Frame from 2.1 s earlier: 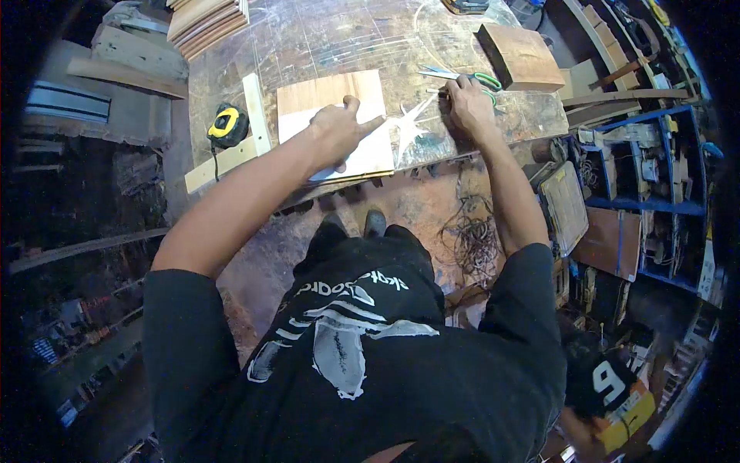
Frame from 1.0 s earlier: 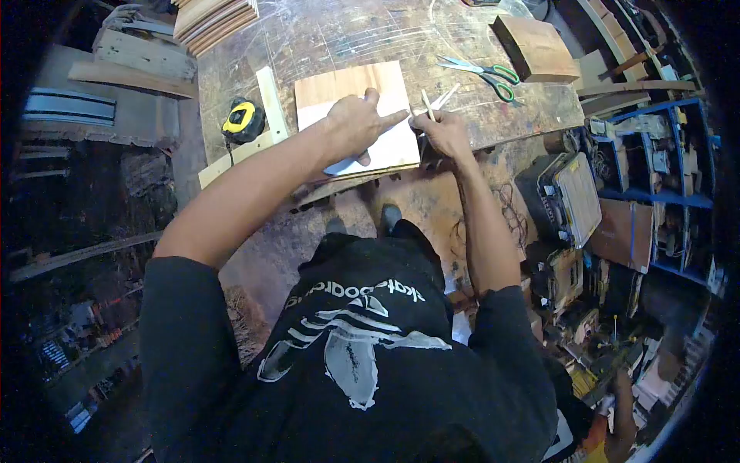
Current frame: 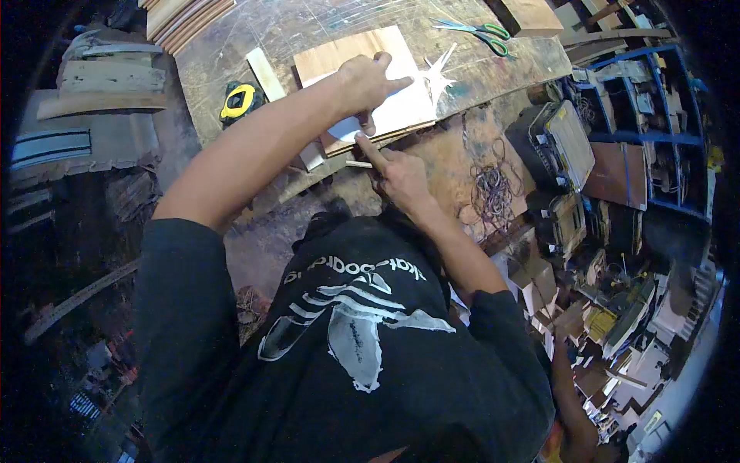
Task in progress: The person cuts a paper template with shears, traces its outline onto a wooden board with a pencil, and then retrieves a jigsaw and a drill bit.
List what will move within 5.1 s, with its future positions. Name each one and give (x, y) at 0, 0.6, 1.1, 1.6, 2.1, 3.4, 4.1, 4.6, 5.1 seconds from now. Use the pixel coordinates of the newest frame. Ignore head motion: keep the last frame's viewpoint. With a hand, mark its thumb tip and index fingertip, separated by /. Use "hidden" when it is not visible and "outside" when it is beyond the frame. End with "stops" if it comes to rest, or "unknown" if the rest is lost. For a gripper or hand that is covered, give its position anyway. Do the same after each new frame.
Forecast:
wooden pencil: (361, 164) (380, 155) (422, 125) (438, 76) stops
left hand: (364, 128)/(411, 81) (351, 131)/(411, 80) (353, 130)/(410, 79) (353, 129)/(410, 80) (349, 134)/(352, 78) (349, 133)/(339, 81) (349, 133)/(339, 81) (349, 133)/(340, 82) (349, 132)/(352, 86)
right hand: (374, 171)/(359, 135) (383, 163)/(370, 137) (425, 132)/(416, 116) (424, 85)/(427, 82) (418, 83)/(424, 80) (418, 84)/(424, 79) stops

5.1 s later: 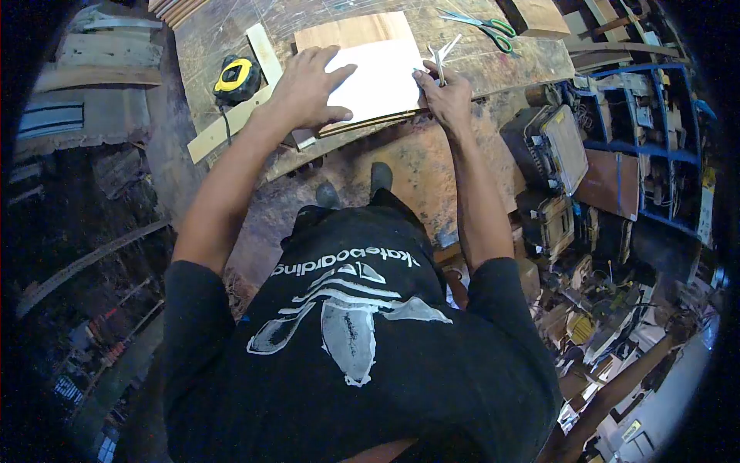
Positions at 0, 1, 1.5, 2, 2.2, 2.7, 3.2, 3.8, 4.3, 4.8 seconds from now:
wooden pencil: (441, 68) (442, 68) (473, 87) (467, 118) (461, 117) (454, 102) (455, 93) (455, 93) (457, 100) (462, 106)
left hand: (344, 112)/(352, 66) (370, 112)/(407, 85) (369, 108)/(424, 70) (364, 107)/(416, 60) stops
right hand: (415, 74)/(426, 67) (418, 74)/(423, 70) (486, 73)/(470, 75) (454, 88)/(453, 87) (452, 86)/(458, 80) (441, 84)/(444, 79) (443, 79)/(442, 77) (442, 79)/(442, 76) (442, 85)/(443, 81) (444, 87)/(447, 85)

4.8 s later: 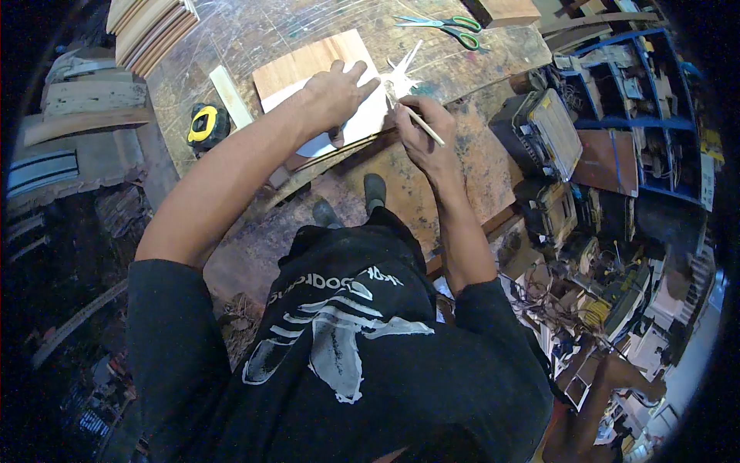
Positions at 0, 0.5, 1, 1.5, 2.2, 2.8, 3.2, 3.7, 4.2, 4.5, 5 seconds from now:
wooden pencil: (422, 123) (437, 112) (414, 119) (414, 120) (411, 124) (412, 123) (413, 127) (413, 130) (412, 136) (413, 139) (410, 148)
left hand: (331, 137)/(374, 80) (371, 117)/(372, 84) (369, 117)/(376, 80) stops
right hand: (401, 107)/(404, 103) (406, 101)/(411, 98) (392, 105)/(399, 99) (392, 101)/(398, 98) (389, 106)/(395, 102) (390, 105)/(395, 102) (389, 108)/(396, 106) (390, 112)/(395, 110) (389, 119)/(394, 115) (389, 123)/(394, 119) (388, 131)/(392, 126)

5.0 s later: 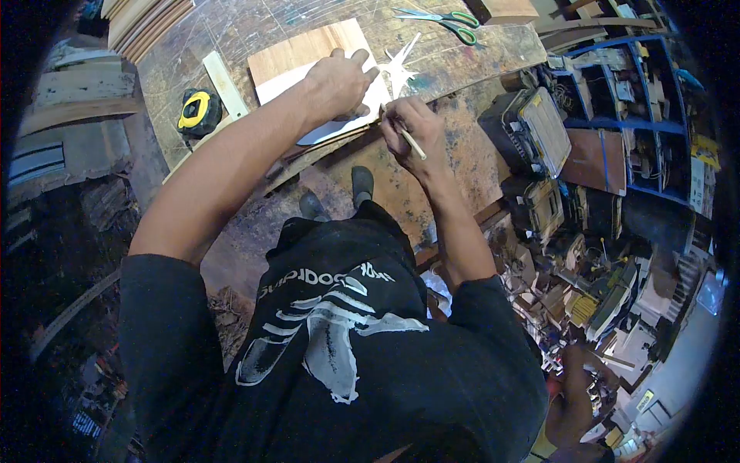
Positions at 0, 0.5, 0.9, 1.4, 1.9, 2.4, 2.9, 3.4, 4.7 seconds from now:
wooden pencil: (408, 138) (413, 138) (365, 133) (365, 133) (365, 133) (447, 131) (412, 136) (408, 135) (398, 151)
left hand: (364, 111)/(368, 70) (363, 110)/(367, 71) (363, 110)/(373, 70) (361, 115)/(371, 87) (362, 116)/(376, 83) (357, 116)/(372, 83) (358, 114)/(371, 83) stops
right hand: (386, 120)/(391, 115) (395, 112)/(396, 99) (388, 134)/(378, 107) (387, 135)/(378, 105) (383, 135)/(378, 107) (414, 104)/(410, 105) (390, 119)/(394, 113) (385, 117)/(388, 111) (376, 134)/(381, 126)

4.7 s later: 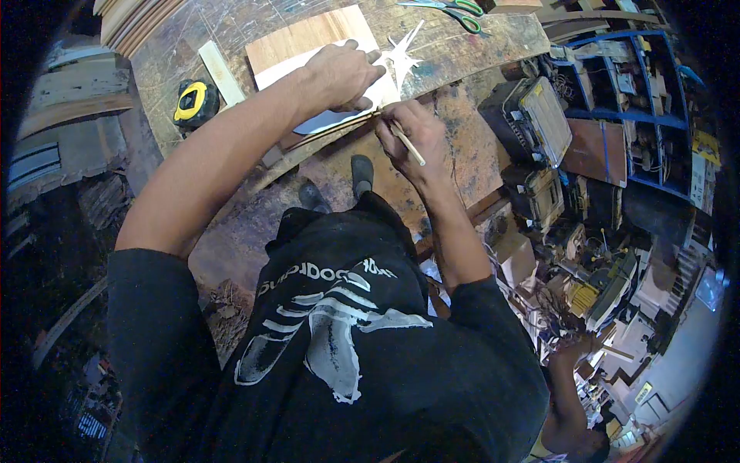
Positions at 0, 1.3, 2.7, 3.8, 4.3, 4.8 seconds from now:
wooden pencil: (405, 140) (407, 138) (401, 145) (417, 111) (351, 184) (321, 174)
left hand: (360, 99)/(369, 70) (361, 105)/(371, 70) (360, 98)/(372, 70) (350, 112)/(375, 70) (346, 112)/(378, 69) (336, 105)/(378, 67)
right hand: (381, 122)/(387, 115) (384, 124)/(388, 112) (375, 131)/(379, 121) (405, 109)/(399, 103) (355, 168)/(345, 148) (339, 161)/(323, 131)

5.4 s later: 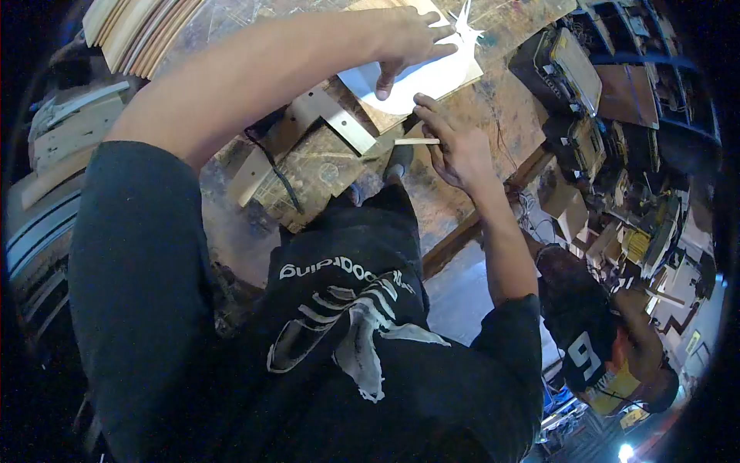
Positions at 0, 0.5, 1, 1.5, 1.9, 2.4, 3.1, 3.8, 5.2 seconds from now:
wooden pencil: (419, 141) (415, 151) (395, 129) (393, 123) (394, 123) (395, 124) (403, 126) (416, 133) (446, 135)
right hand: (432, 132)/(421, 111) (378, 125)/(383, 122) (361, 105)/(366, 99) (360, 101)/(365, 95) (360, 102)/(366, 97) (361, 103)/(368, 98) (368, 109)/(376, 104) (383, 120)/(389, 117) (411, 124)/(419, 120)

